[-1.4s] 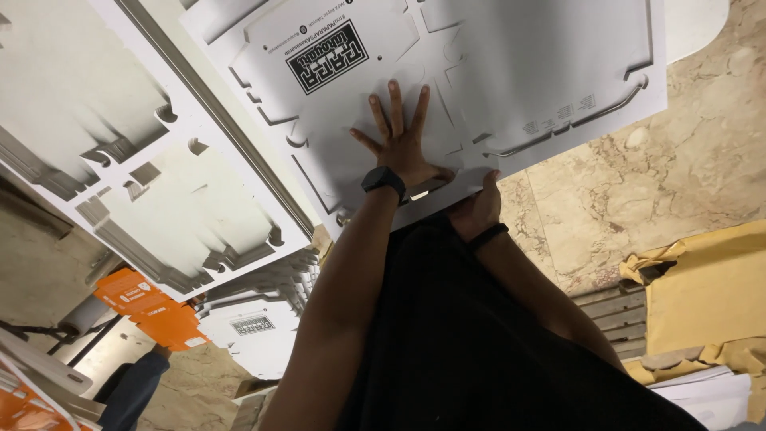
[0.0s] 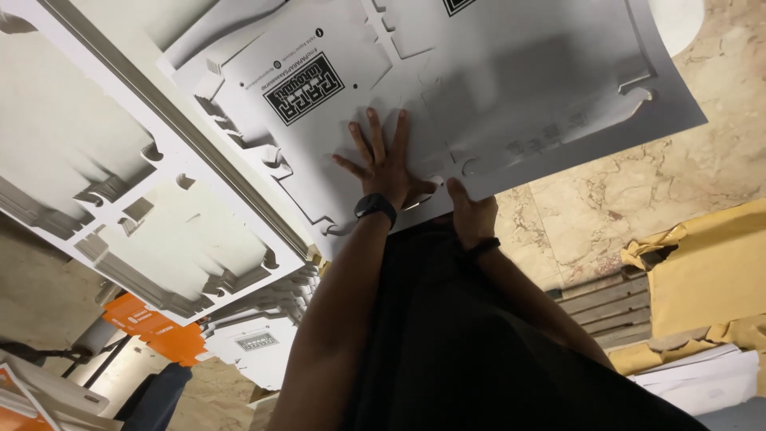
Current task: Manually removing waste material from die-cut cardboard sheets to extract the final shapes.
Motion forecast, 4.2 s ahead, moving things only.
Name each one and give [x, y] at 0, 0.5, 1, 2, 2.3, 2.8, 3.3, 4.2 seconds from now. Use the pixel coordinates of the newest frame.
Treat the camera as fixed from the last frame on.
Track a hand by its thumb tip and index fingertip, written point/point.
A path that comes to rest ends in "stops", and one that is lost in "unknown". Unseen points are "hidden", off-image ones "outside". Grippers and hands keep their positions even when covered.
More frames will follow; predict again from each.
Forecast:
white printed die-cut cardboard sheets: [413, 84] [410, 74] [408, 78] [418, 87] [424, 78] [421, 83] [406, 99] [408, 98]
white cardboard waste frame: [413, 84] [412, 73] [408, 74] [421, 83] [430, 73] [426, 80] [403, 101] [384, 87]
left hand: [436, 186]/[403, 112] [445, 188]/[407, 109] [445, 192]/[408, 112] [433, 199]/[403, 111] [405, 99]/[328, 65] [408, 101]/[320, 61] [404, 110]/[318, 65] [374, 94]/[339, 68]
right hand: [440, 179]/[463, 174] [483, 197]/[481, 199] [588, 40]/[629, 23] outside/[673, 15] outside outside [555, 111]/[583, 115] [638, 29]/[664, 1]

